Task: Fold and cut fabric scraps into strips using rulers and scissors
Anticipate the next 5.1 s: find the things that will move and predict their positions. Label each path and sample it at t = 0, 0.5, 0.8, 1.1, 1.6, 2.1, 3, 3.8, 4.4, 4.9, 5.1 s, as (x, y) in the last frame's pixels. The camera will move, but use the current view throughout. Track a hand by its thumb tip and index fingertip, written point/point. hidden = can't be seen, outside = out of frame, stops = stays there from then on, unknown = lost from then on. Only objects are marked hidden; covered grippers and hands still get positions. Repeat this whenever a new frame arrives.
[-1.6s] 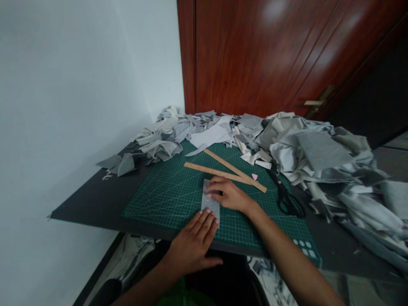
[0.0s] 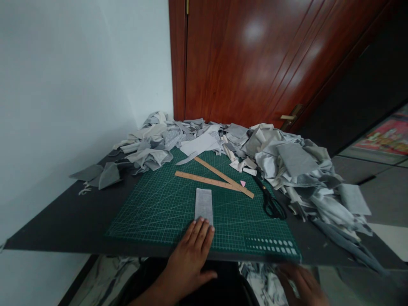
folded gray fabric strip: (204, 208) (204, 210) (204, 209) (204, 213) (207, 219) (209, 217) (205, 209) (206, 209) (204, 215) (204, 211) (203, 210)
wooden ruler: (222, 176) (222, 176) (222, 176) (222, 176) (222, 176) (222, 176) (222, 176) (224, 176) (224, 179) (202, 184) (201, 191)
left hand: (214, 275)/(215, 229) (214, 280)/(214, 230) (217, 283)/(214, 232) (220, 285)/(213, 233) (215, 280)/(210, 243) (219, 292)/(215, 234) (231, 273)/(217, 238) (216, 223)/(212, 199) (221, 242)/(211, 204) (215, 224)/(203, 193) (219, 254)/(210, 207)
right hand: (281, 277)/(277, 270) (197, 178)/(197, 188) (202, 179)/(199, 184) (198, 188)/(194, 196) (208, 197)/(197, 202) (200, 205)/(194, 207) (203, 199)/(203, 199) (221, 174)/(218, 173) (221, 179)/(221, 177) (206, 186)/(204, 189) (202, 192)/(200, 196)

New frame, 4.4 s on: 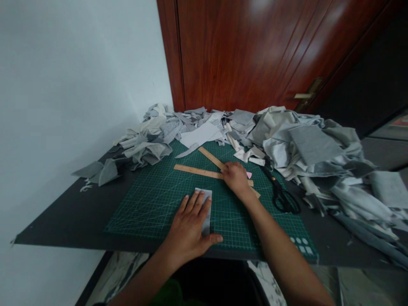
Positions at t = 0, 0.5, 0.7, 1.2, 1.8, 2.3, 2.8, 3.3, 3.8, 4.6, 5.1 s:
folded gray fabric strip: (205, 210) (204, 206) (202, 206) (201, 202) (201, 210) stops
wooden ruler: (228, 171) (201, 178) (200, 186) (203, 190) (203, 191) (204, 191) (204, 191) (204, 192) (204, 191) (207, 188) (208, 186)
left hand: (223, 239)/(212, 199) (215, 220)/(203, 187) (220, 253)/(211, 202) (220, 279)/(214, 216) (216, 263)/(208, 237) (217, 271)/(206, 245) (223, 264)/(207, 232) (219, 262)/(208, 232) stops
right hand: (224, 171)/(225, 169) (206, 179)/(204, 182) (201, 186)/(200, 190) (203, 191)/(203, 189) (204, 192)/(203, 190) (199, 207)/(204, 190) (199, 207)/(203, 190) (200, 206)/(204, 188) (201, 192)/(202, 184) (203, 190)/(206, 186) (204, 188)/(208, 182)

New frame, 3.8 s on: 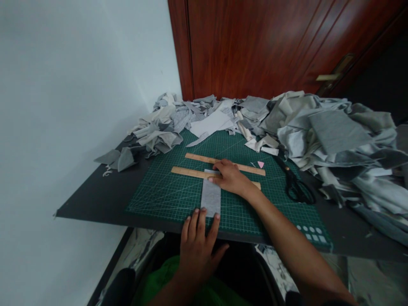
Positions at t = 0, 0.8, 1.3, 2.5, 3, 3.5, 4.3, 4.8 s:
left hand: (227, 241)/(218, 215) (227, 241)/(218, 215) (229, 240)/(218, 214) (228, 242)/(218, 216) (228, 241)/(216, 214) (227, 241)/(216, 215) (225, 240)/(216, 218) (228, 250)/(211, 216)
right hand: (211, 179)/(212, 171) (213, 177)/(216, 173) (214, 175)/(218, 170) (214, 177)/(217, 172) (214, 176)/(217, 172) (204, 186)/(206, 170) (201, 209)/(201, 185) (202, 213)/(199, 185)

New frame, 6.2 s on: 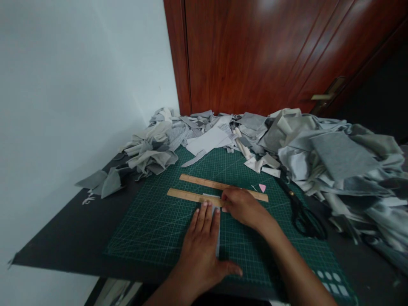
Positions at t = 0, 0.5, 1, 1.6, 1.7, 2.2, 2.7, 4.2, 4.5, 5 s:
left hand: (241, 269)/(219, 210) (242, 277)/(219, 210) (243, 285)/(219, 209) stops
right hand: (226, 204)/(223, 205) (228, 207)/(224, 207) (229, 208)/(224, 205) (230, 207)/(225, 208) (230, 206)/(225, 208) (241, 213)/(234, 205) (258, 212)/(252, 203) (229, 204)/(229, 207) (223, 207)/(222, 205) (225, 206)/(222, 206)

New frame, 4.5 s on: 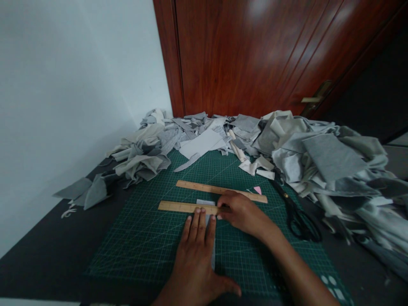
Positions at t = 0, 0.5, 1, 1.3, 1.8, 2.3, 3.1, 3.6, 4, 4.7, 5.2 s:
wooden ruler: (210, 210) (210, 210) (210, 212) (212, 211) (213, 211) (212, 214) (209, 215) (206, 214) (207, 217) stops
pink triangular tailor's chalk: (258, 190) (258, 190) (258, 190) (258, 190) (255, 189) (253, 188) (205, 209) (203, 261) (195, 241) (194, 209) hidden
left hand: (240, 299)/(214, 217) (240, 301)/(215, 217) (235, 292)/(215, 218) (232, 271)/(210, 212) (229, 254)/(209, 209) (233, 261)/(211, 211) (239, 278)/(211, 210) (225, 254)/(214, 215) (236, 269)/(216, 215) (238, 270)/(210, 210) (238, 269)/(210, 210)
right hand: (219, 214)/(217, 212) (221, 212)/(217, 213) (220, 213)/(210, 210) (220, 214)/(211, 209) (232, 191)/(231, 194) (254, 188)/(250, 185) (210, 203)/(202, 203) (216, 243)/(205, 241) (203, 224)/(192, 227) (198, 204)/(197, 205) (200, 204)/(197, 207)

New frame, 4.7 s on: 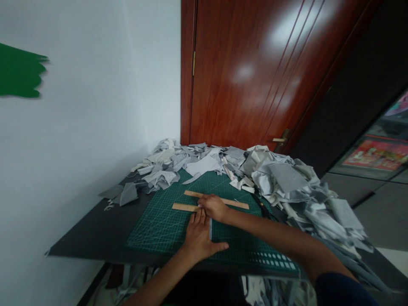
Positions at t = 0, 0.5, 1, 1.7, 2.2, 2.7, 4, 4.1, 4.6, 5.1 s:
folded gray fabric strip: (205, 223) (205, 222) (205, 222) (206, 221) (206, 222) (205, 222) (193, 230) stops
wooden ruler: (208, 211) (209, 210) (208, 211) (209, 210) (209, 210) (208, 210) (220, 202) stops
pink triangular tailor's chalk: (200, 206) hidden hidden hidden hidden (239, 198) stops
black tailor's scissors: (265, 211) (265, 211) (265, 211) (265, 211) (265, 211) (265, 211) (283, 251) (285, 253) (272, 301) (233, 298)
left hand: (227, 247)/(210, 210) (228, 246)/(209, 210) (226, 247)/(210, 209) (227, 245)/(209, 211) (226, 244)/(209, 212) (222, 245)/(217, 224) (194, 239)/(203, 228) (195, 239)/(205, 228) (204, 238)/(210, 228) (203, 236)/(208, 217)
right hand: (201, 206)/(200, 207) (202, 206)/(200, 208) (203, 207)/(198, 209) (207, 210)/(206, 212) (225, 206)/(221, 208) (232, 220)/(229, 215) (288, 281)/(290, 273) (289, 282)/(291, 268) outside outside

